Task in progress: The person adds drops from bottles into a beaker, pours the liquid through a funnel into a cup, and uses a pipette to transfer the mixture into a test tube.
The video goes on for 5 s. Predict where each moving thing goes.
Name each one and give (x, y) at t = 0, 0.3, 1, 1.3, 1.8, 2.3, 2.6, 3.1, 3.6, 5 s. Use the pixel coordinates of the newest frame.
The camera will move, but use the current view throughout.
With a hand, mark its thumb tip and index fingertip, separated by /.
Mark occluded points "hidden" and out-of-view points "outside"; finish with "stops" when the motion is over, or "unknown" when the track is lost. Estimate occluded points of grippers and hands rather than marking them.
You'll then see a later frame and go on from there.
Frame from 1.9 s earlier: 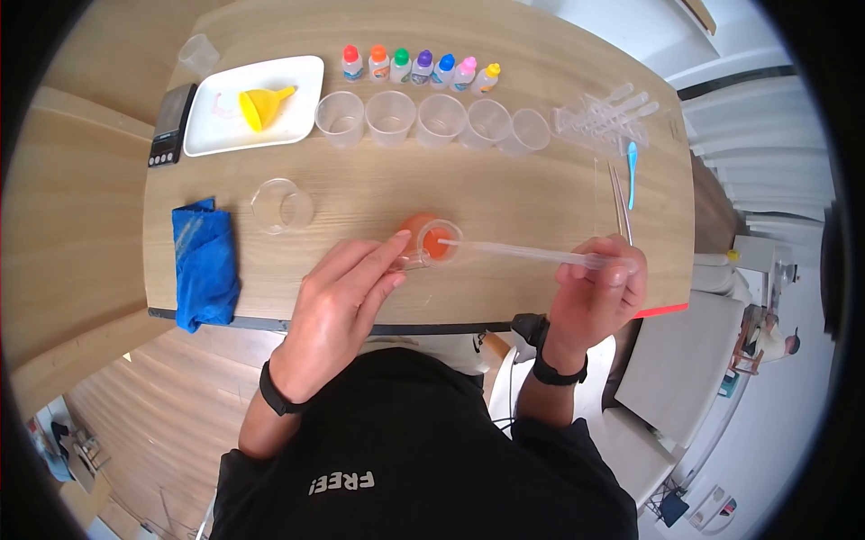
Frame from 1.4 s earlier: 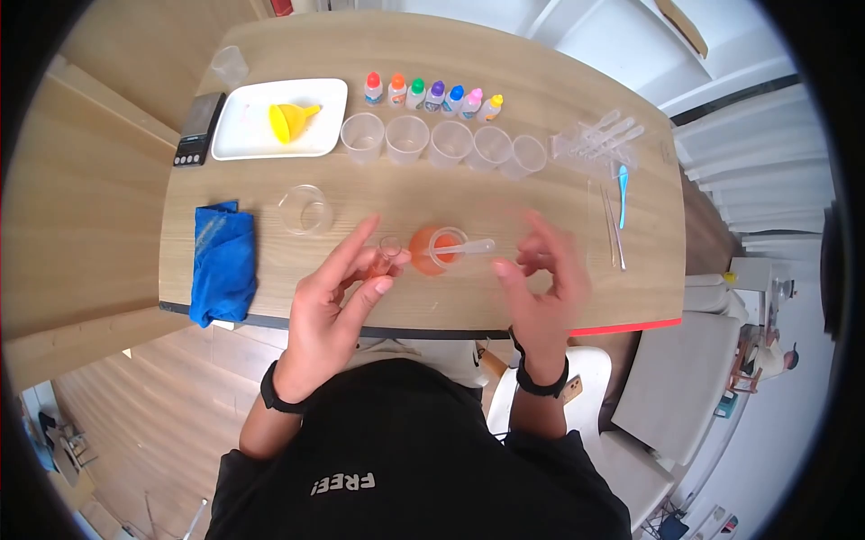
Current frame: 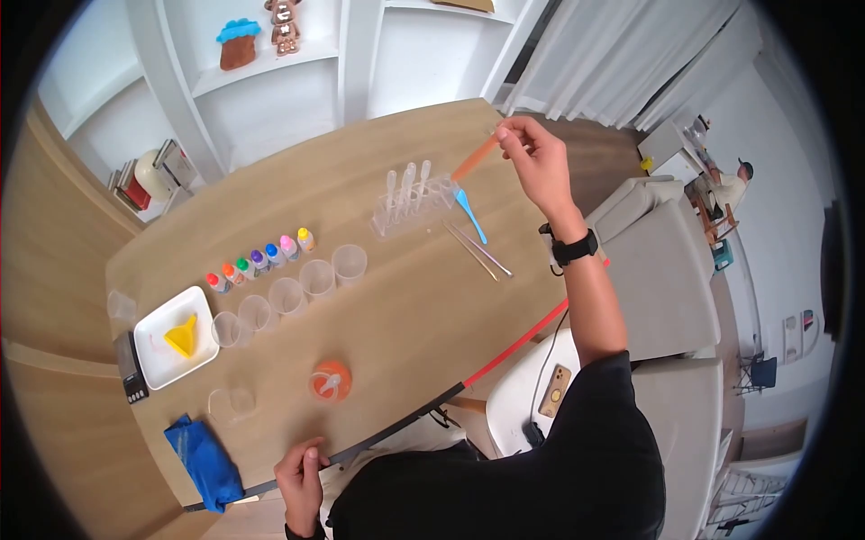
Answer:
test tube of orange liquid: (476, 157) (456, 166) (447, 180) stops
clear glass beaker: (231, 404) (231, 404) (231, 404) (231, 404) (231, 404) (273, 411) (289, 408) (283, 407) (281, 406) (248, 404)
left hand: (312, 447)/(319, 443) (313, 438)/(312, 428) (317, 430)/(312, 417) (279, 438)/(275, 435) (252, 421)/(194, 386) (290, 429)/(240, 387) (305, 427)/(256, 382) (301, 425)/(250, 381) (300, 424)/(248, 381) (268, 420)/(220, 379)
right hand: (497, 131)/(498, 130) (466, 145)/(468, 141) (467, 162)/(458, 140) (499, 173)/(494, 154) (432, 347)/(423, 328) (335, 413)/(322, 360) (320, 403)/(311, 384) (340, 408)/(331, 392) (327, 399)/(319, 385) (333, 405)/(327, 391)

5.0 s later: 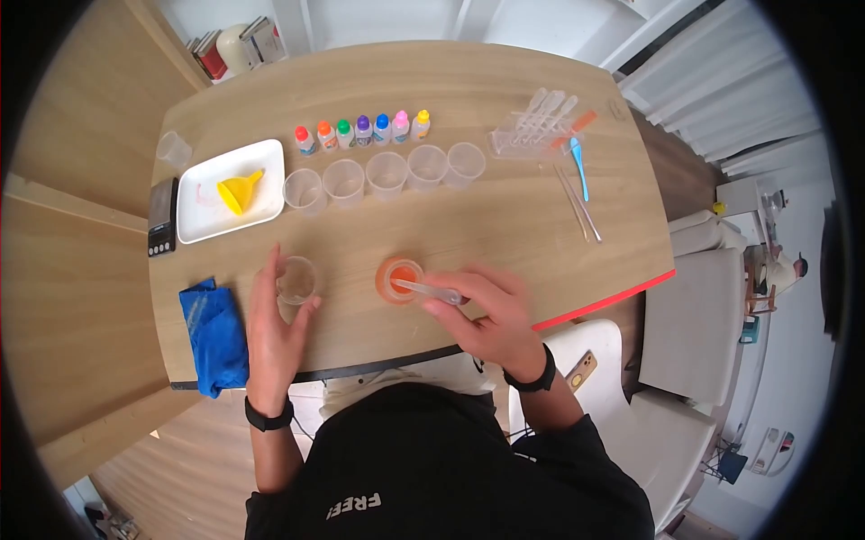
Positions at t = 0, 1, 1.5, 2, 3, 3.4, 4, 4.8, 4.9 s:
clear plastic pipette: (428, 289) (428, 287) (415, 280) stops
clear glass test tube: hidden hidden hidden (604, 113) (471, 283) (397, 365) (340, 331) (373, 299) (371, 301)
clear glass beaker: (297, 281) (296, 278) (296, 278) (296, 278) (292, 267) (290, 256) stops
left hand: (314, 305)/(277, 243) (403, 331)/(372, 245) (384, 327)/(359, 255) (359, 332)/(334, 274) (300, 291)/(275, 236) (338, 340)/(318, 287) (356, 336)/(356, 301) (373, 316)/(375, 275) (369, 315)/(371, 276)
right hand: (421, 302)/(426, 283) (422, 302)/(429, 282) (414, 301)/(420, 258) (602, 121)/(611, 101) (664, 200)/(667, 198) (442, 371)/(449, 350) (456, 305)/(482, 248) (412, 277)/(416, 263) (412, 275)/(416, 262)

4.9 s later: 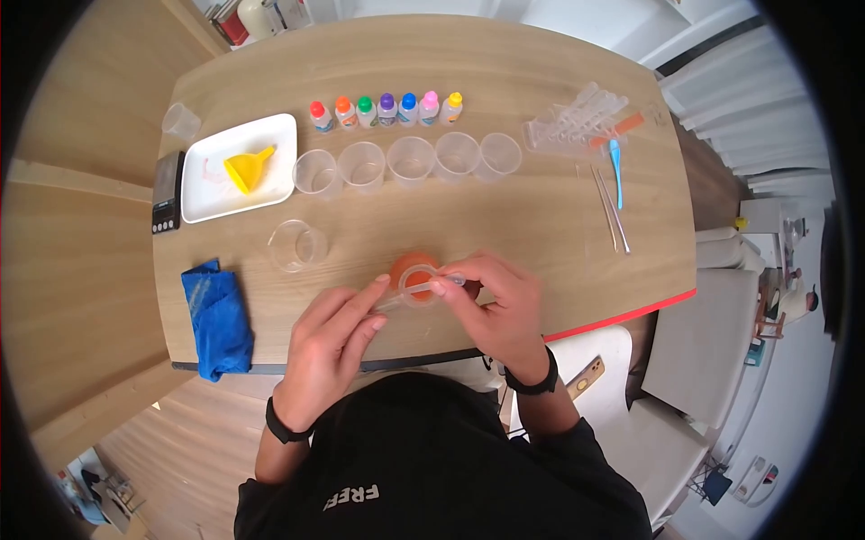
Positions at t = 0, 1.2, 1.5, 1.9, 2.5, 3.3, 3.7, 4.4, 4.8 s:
clear plastic pipette: (434, 285) (486, 285) (498, 281) (471, 298) (445, 285) (431, 280) (450, 279) (499, 280) (507, 298)
clear glass test tube: (383, 306) (384, 310) (379, 308) (380, 311) (342, 299) (349, 303) (368, 317) (383, 313) (382, 314)
left hand: (379, 320)/(384, 279) (381, 321)/(392, 284) (384, 322)/(394, 282) (388, 323)/(400, 285) (347, 317)/(325, 254) (353, 320)/(350, 294) (368, 326)/(368, 300) (384, 325)/(391, 290) unknown
right hand: (430, 284)/(436, 270) (558, 264)/(540, 255) (566, 266)/(552, 257) (517, 297)/(513, 284) (440, 294)/(448, 275) (430, 281)/(433, 267) (455, 284)/(460, 264) (559, 264)/(548, 258) (563, 296)/(559, 278)

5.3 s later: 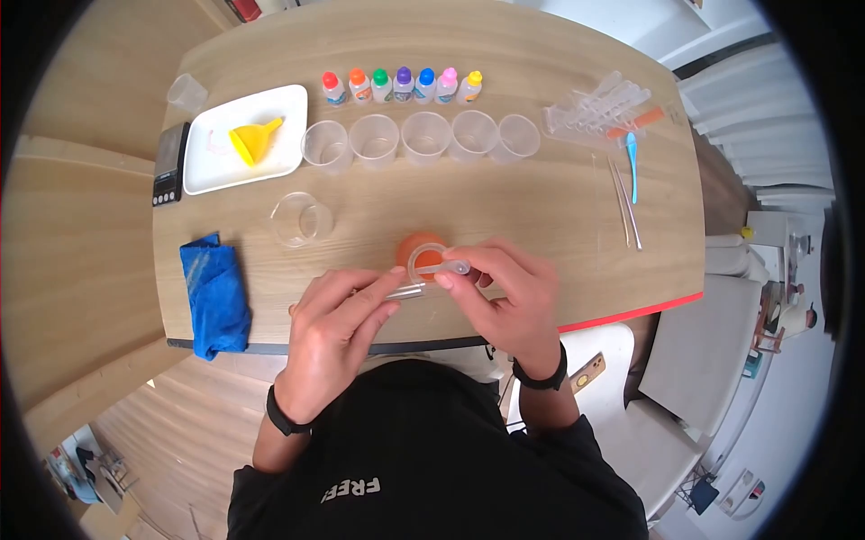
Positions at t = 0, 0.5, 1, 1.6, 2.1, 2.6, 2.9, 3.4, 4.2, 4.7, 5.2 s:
clear plastic pipette: (442, 269) (456, 261) (517, 255) (493, 273) (444, 269) (443, 261) (480, 262) (526, 261) (494, 268) (442, 266) (476, 262)
right hand: (441, 271)/(451, 260) (461, 265)/(468, 256) (589, 248)/(571, 234) (561, 264)/(552, 255) (447, 275)/(455, 262) (446, 264)/(453, 255) (503, 264)/(506, 250) (600, 248)/(579, 237) (522, 272)/(531, 257) (447, 268)/(453, 261) (496, 265)/(498, 249)

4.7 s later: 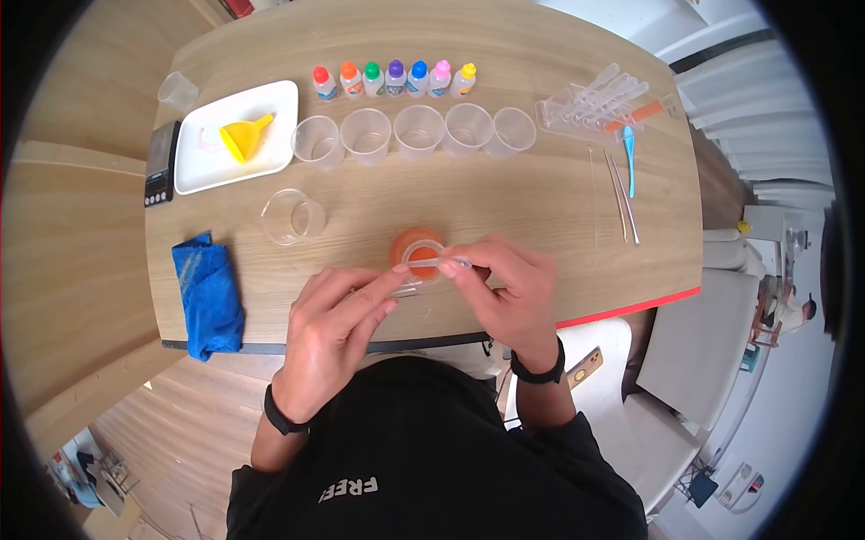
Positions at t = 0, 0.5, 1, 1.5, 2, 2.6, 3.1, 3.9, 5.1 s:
clear plastic pipette: (437, 263) (472, 259) (514, 250) (488, 272) (473, 269) (435, 261) (486, 259) (492, 269) (438, 262)
right hand: (441, 264)/(448, 257) (492, 261)/(494, 245) (588, 241)/(568, 228) (557, 261)/(547, 254) (490, 277)/(502, 262) (438, 260)/(448, 252) (516, 264)/(522, 242) (560, 256)/(551, 244) (440, 261)/(443, 244)

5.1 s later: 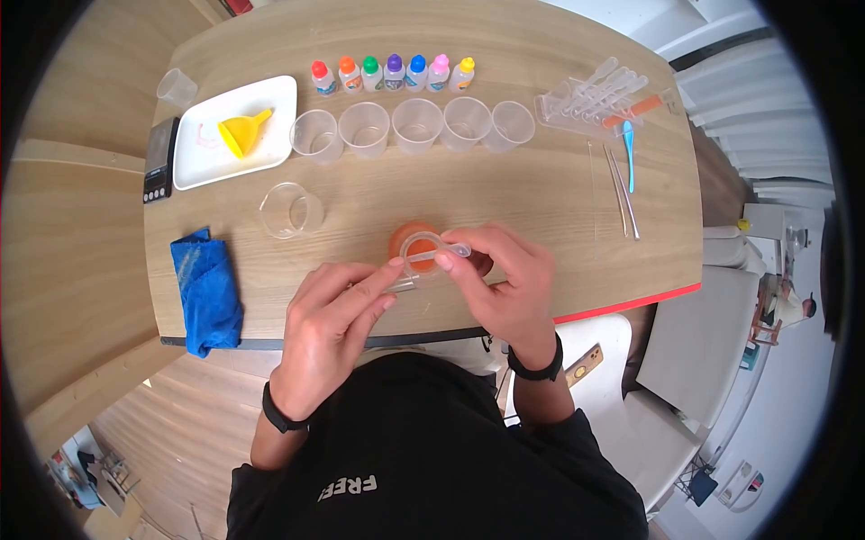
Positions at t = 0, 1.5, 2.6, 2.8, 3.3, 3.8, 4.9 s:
clear plastic pipette: (437, 254) (515, 252) (445, 258) (436, 252) (437, 248) (442, 249) (500, 261)
right hand: (438, 253)/(442, 236) (593, 237)/(570, 223) (438, 270)/(452, 249) (430, 262)/(440, 244) (430, 253)/(440, 242) (435, 256)/(439, 236) (567, 247)/(551, 238)

